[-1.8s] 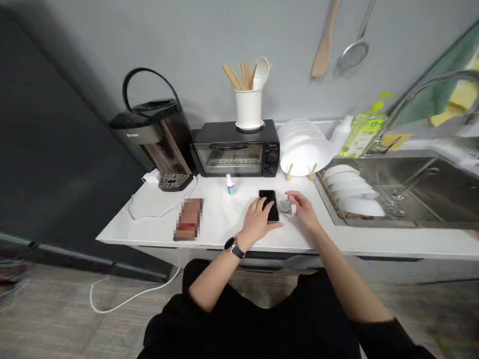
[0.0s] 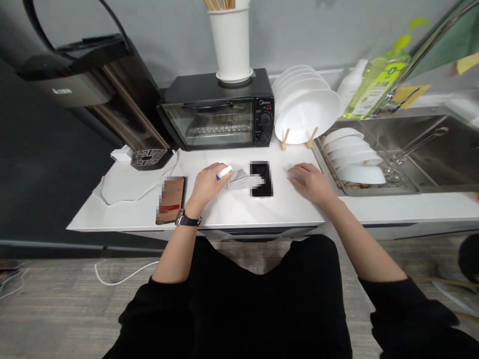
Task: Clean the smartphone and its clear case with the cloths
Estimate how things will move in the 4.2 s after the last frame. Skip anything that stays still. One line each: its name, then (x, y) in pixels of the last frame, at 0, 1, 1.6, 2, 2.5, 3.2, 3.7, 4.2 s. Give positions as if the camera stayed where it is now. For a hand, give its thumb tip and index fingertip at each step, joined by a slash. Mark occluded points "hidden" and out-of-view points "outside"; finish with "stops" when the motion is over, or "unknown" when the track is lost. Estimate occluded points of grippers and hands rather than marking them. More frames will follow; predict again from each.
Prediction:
small white spray bottle: (224, 174) (221, 184) (224, 192) (225, 197) (222, 188) (220, 204) (231, 195) (236, 195)
light grey cleaning cloth: (243, 181) (243, 181) (255, 186) (249, 193) (250, 197) (253, 191) (255, 195) (259, 196)
left hand: (232, 173)/(230, 175) (240, 188)/(235, 189) (230, 186)/(229, 189) (241, 189)/(235, 192) (237, 185)/(226, 188) (219, 177)/(225, 209) (246, 189)/(240, 202) (247, 191)/(240, 205)
right hand: (288, 179)/(286, 175) (243, 178)/(234, 169) (261, 171)/(257, 178) (249, 175)/(253, 183) (249, 193)/(246, 189) (261, 179)/(251, 179) (264, 189)/(249, 181) (269, 192)/(253, 182)

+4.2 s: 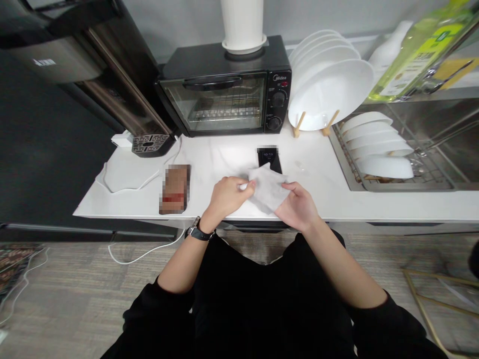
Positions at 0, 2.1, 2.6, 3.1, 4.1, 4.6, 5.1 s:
black-screen smartphone: (269, 162) (271, 161) (268, 178) (263, 184) (263, 184) (264, 180) (263, 180)
clear phone case: hidden (269, 163) (267, 179) (263, 186) (263, 186) (264, 182) (263, 182)
small white spray bottle: (243, 186) (222, 149) stops
light grey cleaning cloth: (269, 188) hidden (311, 193) stops
left hand: (255, 182)/(247, 197) (278, 171)/(257, 154) (266, 195)/(256, 166) (259, 200)/(257, 169) (255, 199)/(260, 170) (256, 195)/(262, 166) (256, 195)/(263, 167)

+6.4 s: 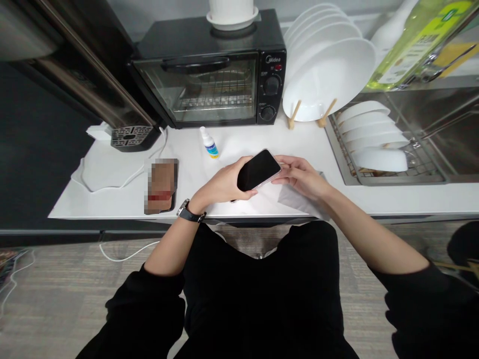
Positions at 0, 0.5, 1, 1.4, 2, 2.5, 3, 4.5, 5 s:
black-screen smartphone: (257, 172) (271, 179) (270, 176) (273, 176) (255, 169) (251, 154) (237, 165) (235, 165) (228, 160)
clear phone case: (258, 174) (270, 180) (271, 177) (273, 176) (259, 171) (268, 188) (274, 181) (263, 184) (252, 168)
light grey cleaning cloth: (302, 195) (302, 195) (302, 195) (302, 195) (302, 195) (302, 195) (302, 195) (302, 195) (310, 188)
left hand: (254, 193)/(257, 159) (277, 183)/(273, 169) (279, 175)/(274, 172) (282, 175)/(275, 170) (263, 155)/(269, 166) (260, 153)/(250, 151) (245, 172)/(229, 152) (241, 168)/(237, 155) (254, 176)/(247, 165)
right hand: (278, 175)/(268, 165) (300, 113)/(285, 148) (287, 113)/(276, 144) (299, 109)/(279, 143) (262, 139)/(273, 153) (262, 160)/(262, 149) (267, 159)/(272, 150) (255, 164)/(261, 152) (317, 181)/(318, 171)

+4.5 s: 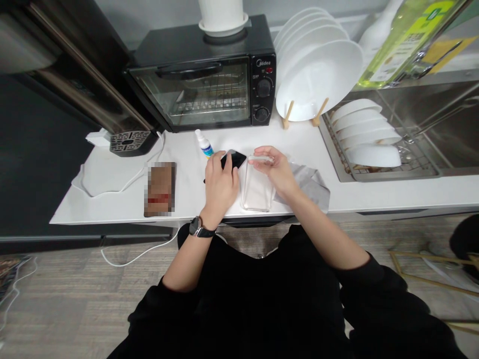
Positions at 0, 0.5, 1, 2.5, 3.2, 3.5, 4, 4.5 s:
black-screen smartphone: (229, 165) (225, 156) stops
clear phone case: (258, 183) (247, 167) (264, 169) (256, 160) (255, 162) (255, 163) (256, 156) (261, 162)
light grey cleaning cloth: (305, 186) (304, 185) (292, 161) (246, 171) (245, 174) (259, 150) (245, 163) (254, 170)
left hand: (237, 168)/(233, 155) (249, 176)/(242, 165) (264, 180)/(266, 156) (249, 132)/(268, 141) unknown
right hand: (250, 163)/(255, 152) (311, 179)/(312, 168) (281, 158)/(282, 160) (247, 210)/(235, 175) (246, 208)/(238, 175) (255, 181)/(251, 151) (252, 196)/(239, 170) (256, 200)/(247, 174)

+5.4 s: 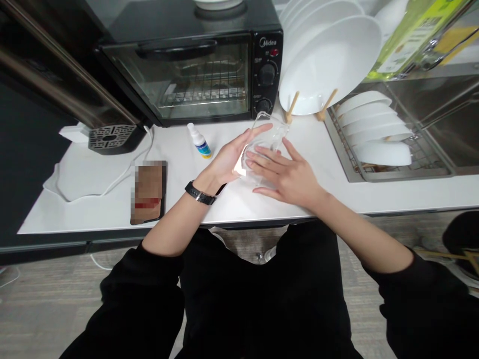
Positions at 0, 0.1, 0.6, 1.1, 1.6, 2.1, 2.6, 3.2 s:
light grey cleaning cloth: (255, 159) (266, 134) (268, 137) (263, 139) (252, 163) (248, 166) (253, 166) (260, 133)
left hand: (251, 130)/(272, 126) (254, 132)/(275, 134) (256, 133)/(277, 135) (252, 131)/(269, 130) (253, 132)/(270, 130) (250, 132)/(268, 131) (247, 126)/(264, 126) (250, 126)/(268, 122)
right hand: (252, 191)/(241, 160) (255, 177)/(250, 138) (255, 181)/(258, 137) (248, 191)/(252, 141) (245, 207)/(243, 161) (245, 209)/(239, 165) (249, 203)/(243, 170) (244, 184)/(252, 134)

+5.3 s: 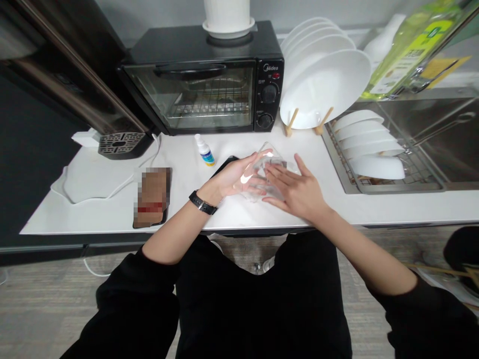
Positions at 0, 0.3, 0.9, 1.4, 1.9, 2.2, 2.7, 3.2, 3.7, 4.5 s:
light grey cleaning cloth: (272, 169) (251, 184) (263, 168) (248, 183) (251, 182) (262, 169) (255, 179) (257, 178) (259, 181) (258, 171)
right hand: (259, 202)/(257, 172) (250, 216)/(242, 185) (252, 207)/(249, 173) (247, 224)/(242, 190) (247, 224)/(243, 188) (252, 203)/(248, 177) (250, 210)/(248, 180) (248, 206)/(248, 180) (252, 210)/(248, 186) (243, 213)/(249, 175)

